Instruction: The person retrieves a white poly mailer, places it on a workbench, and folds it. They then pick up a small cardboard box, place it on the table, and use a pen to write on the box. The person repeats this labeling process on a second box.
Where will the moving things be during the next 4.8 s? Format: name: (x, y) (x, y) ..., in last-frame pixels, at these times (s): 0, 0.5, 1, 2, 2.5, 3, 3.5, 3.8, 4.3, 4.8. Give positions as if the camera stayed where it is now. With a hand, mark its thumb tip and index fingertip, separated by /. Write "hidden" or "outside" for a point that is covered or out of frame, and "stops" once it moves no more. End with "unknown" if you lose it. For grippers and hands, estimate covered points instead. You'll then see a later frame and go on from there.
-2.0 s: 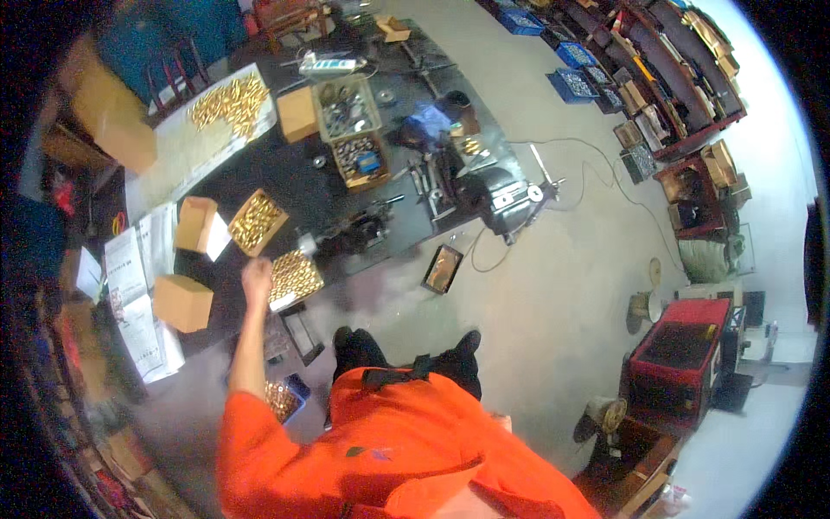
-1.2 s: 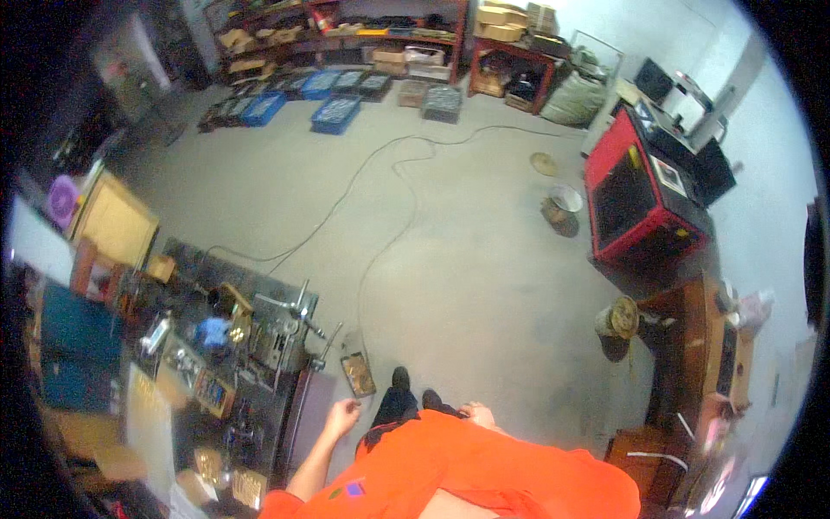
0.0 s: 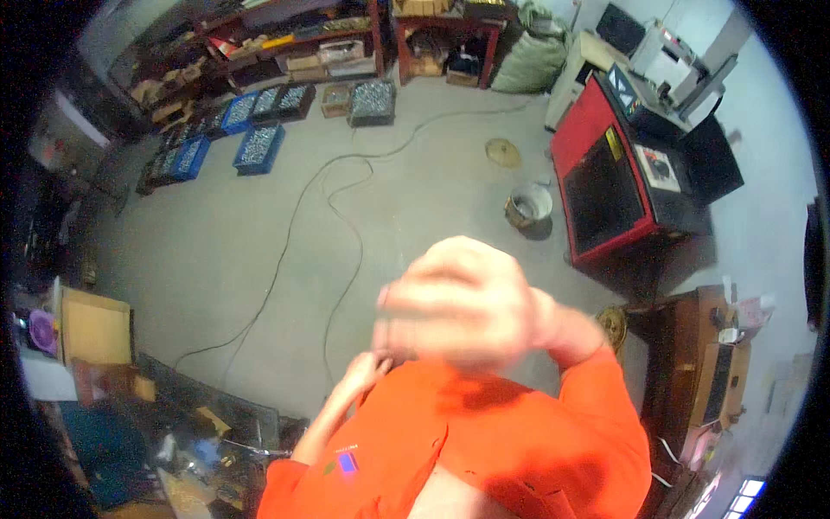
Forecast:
large white foam wrapping sheet: hidden hidden hidden hidden (558, 23) (558, 19) (557, 23) outside outside outside
left hand: (390, 361)/(392, 355) (413, 220)/(416, 219) (425, 128)/(425, 128) (419, 73)/(419, 76) (435, 74)/(435, 77) (485, 43)/(483, 46) (507, 29)/(505, 31) (529, 8)/(532, 7) outside outside
right hand: (427, 344)/(387, 330) (468, 47)/(461, 31) (528, 148)/(522, 142) (504, 141)/(506, 147) (539, 96)/(540, 99) (552, 31)/(552, 32) (555, 33)/(554, 34) outside outside outside

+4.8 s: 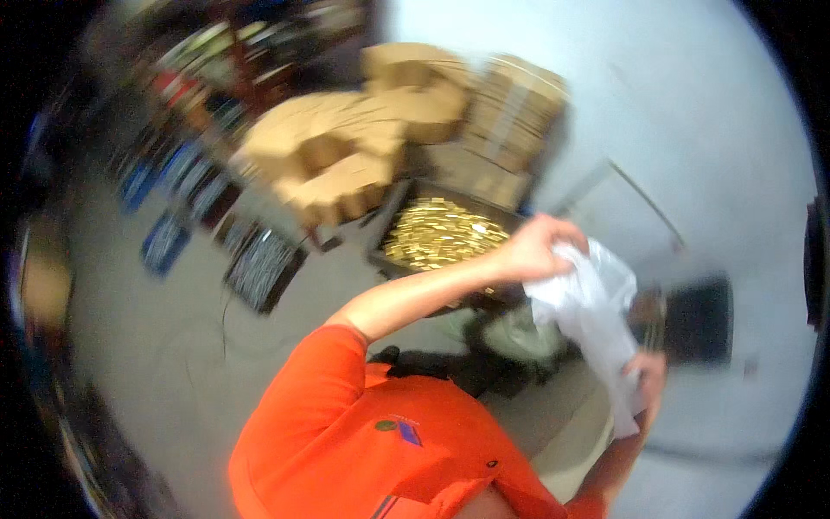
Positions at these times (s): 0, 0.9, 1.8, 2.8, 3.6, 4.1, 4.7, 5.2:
large white foam wrapping sheet: (590, 311) (221, 421) (83, 416) (93, 456) (105, 423) (124, 475) (139, 464) (132, 451)
left hand: (563, 266)/(578, 250) (241, 394)/(226, 374) (114, 430)/(118, 426) (118, 437)/(115, 431) (126, 446)/(124, 432) (134, 452)/(133, 440) (160, 435)/(155, 419) (159, 432)/(155, 412)
right hand: (639, 370)/(625, 377) (237, 367)/(226, 378) (89, 338)/(92, 359) (78, 418)/(95, 428) (88, 319)/(95, 327) (132, 421)/(140, 429) (143, 413)/(147, 415) (146, 409)/(153, 414)

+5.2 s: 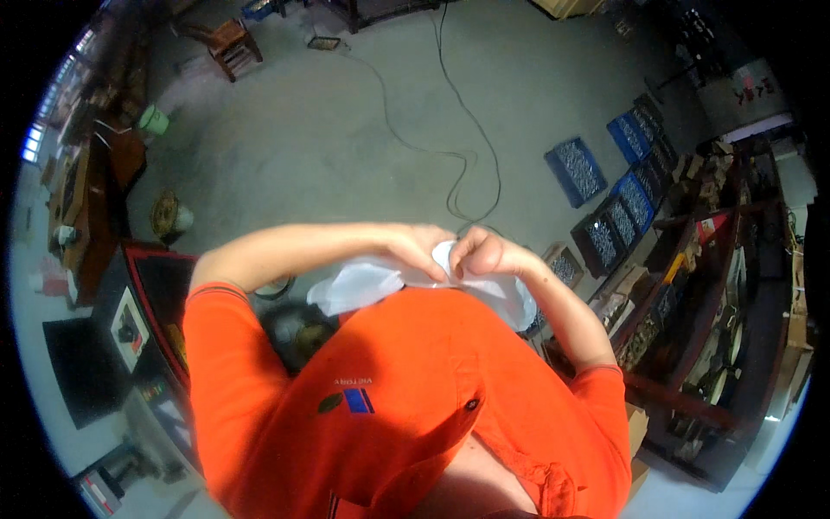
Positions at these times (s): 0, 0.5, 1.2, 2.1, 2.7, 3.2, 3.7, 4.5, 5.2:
large white foam wrapping sheet: (434, 272) (523, 259) (539, 304) (448, 472) outside outside outside hidden hidden
small white foam strip: hidden (360, 221) (325, 268) (492, 363) (483, 461) (466, 460) (469, 386) (385, 149) (379, 136)
left hand: (436, 278)/(458, 263) (431, 274)/(420, 270) (352, 288)/(359, 286) (491, 368)/(495, 372) (490, 460)/(491, 460) (472, 459)/(471, 459) (486, 388)/(486, 387) (370, 108)/(376, 101) (339, 111)/(337, 104)
right hand: (472, 274)/(460, 277) (460, 287)/(463, 289) (576, 360)/(558, 361) (421, 482)/(428, 474) outside (375, 508)/(370, 509) (366, 510)/(364, 512) (396, 173)/(379, 175) (397, 150)/(386, 154)

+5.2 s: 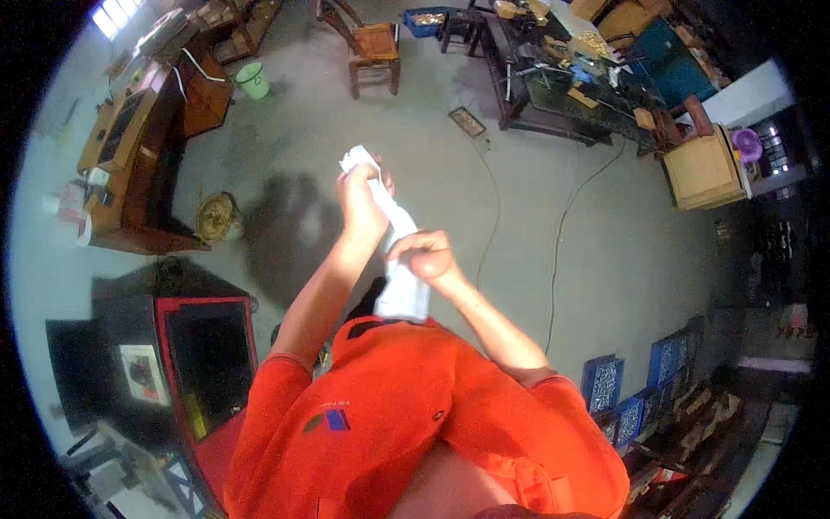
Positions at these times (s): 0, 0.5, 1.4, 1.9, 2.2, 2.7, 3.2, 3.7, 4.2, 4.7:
small white foam strip: (396, 234) (447, 108) outside outside outside outside (487, 6) stops
left hand: (369, 172)/(373, 161) (448, 83)/(447, 60) outside/(479, 1) outside outside outside (484, 4)/(488, 7) (484, 13)/(487, 16) (494, 7)/(494, 11) (488, 11)/(488, 15)
right hand: (406, 264)/(393, 259) (470, 109)/(473, 109) outside outside outside outside (481, 3)/(489, 7) (482, 1)/(493, 6) (481, 1)/(486, 2) (487, 5)/(490, 6)

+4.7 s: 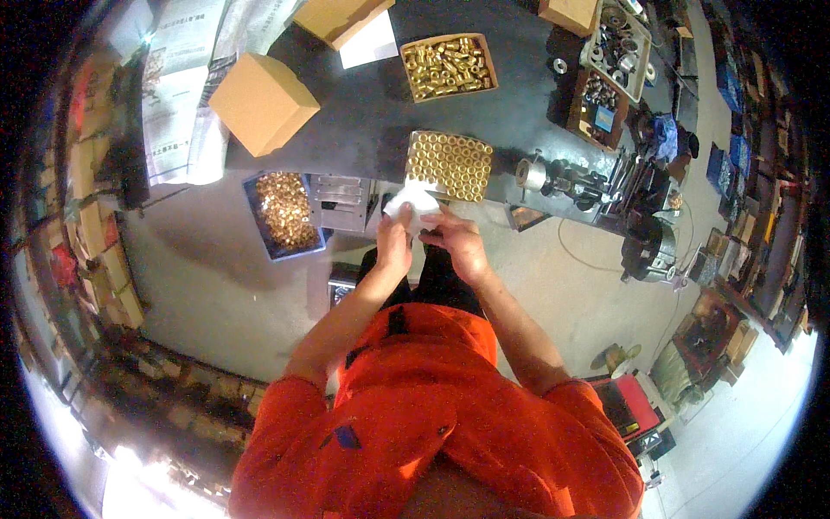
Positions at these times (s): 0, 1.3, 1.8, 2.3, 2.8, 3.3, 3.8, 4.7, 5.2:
small white foam strip: (411, 202) (417, 205) (419, 201) (421, 198) (422, 194) (421, 191) stops
left hand: (407, 206)/(407, 197) (412, 199)/(415, 193) (418, 193)/(420, 187) (418, 194)/(421, 185) (417, 196)/(420, 186) (414, 194)/(418, 187) (415, 201)/(414, 190) (416, 197)/(414, 205) (419, 195)/(423, 207)
right hand: (430, 239)/(423, 223) (442, 244)/(421, 225) (440, 229)/(422, 214) (441, 223)/(433, 206) (440, 241)/(429, 207) (435, 235)/(425, 207) (431, 229)/(427, 202) (436, 226)/(422, 190) (438, 224)/(426, 190)

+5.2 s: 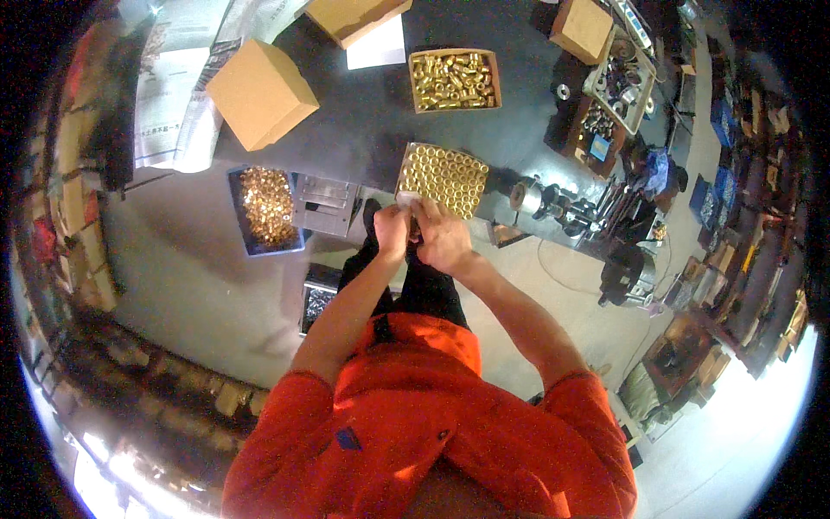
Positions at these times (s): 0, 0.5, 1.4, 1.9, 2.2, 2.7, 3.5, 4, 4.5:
brown cardboard box lid: (357, 17) (357, 17) (357, 17) (357, 17) (350, 7) (439, 279) (424, 264) (422, 253) (416, 263)
left hand: (408, 206)/(410, 218) (415, 208)/(417, 215) (426, 206)/(427, 219) (432, 210)/(432, 218) (427, 209)/(426, 223) (417, 205)/(421, 217) (410, 206)/(418, 223) (404, 217)/(415, 224) (408, 218)/(421, 219)
right hand: (425, 238)/(417, 202) (427, 244)/(419, 206) (421, 222)/(414, 194) (350, 70)/(339, 55) (386, 41)/(364, 19) (492, 300)/(485, 302) (485, 274)/(468, 267) (454, 281)/(446, 255) (455, 275)/(447, 265)

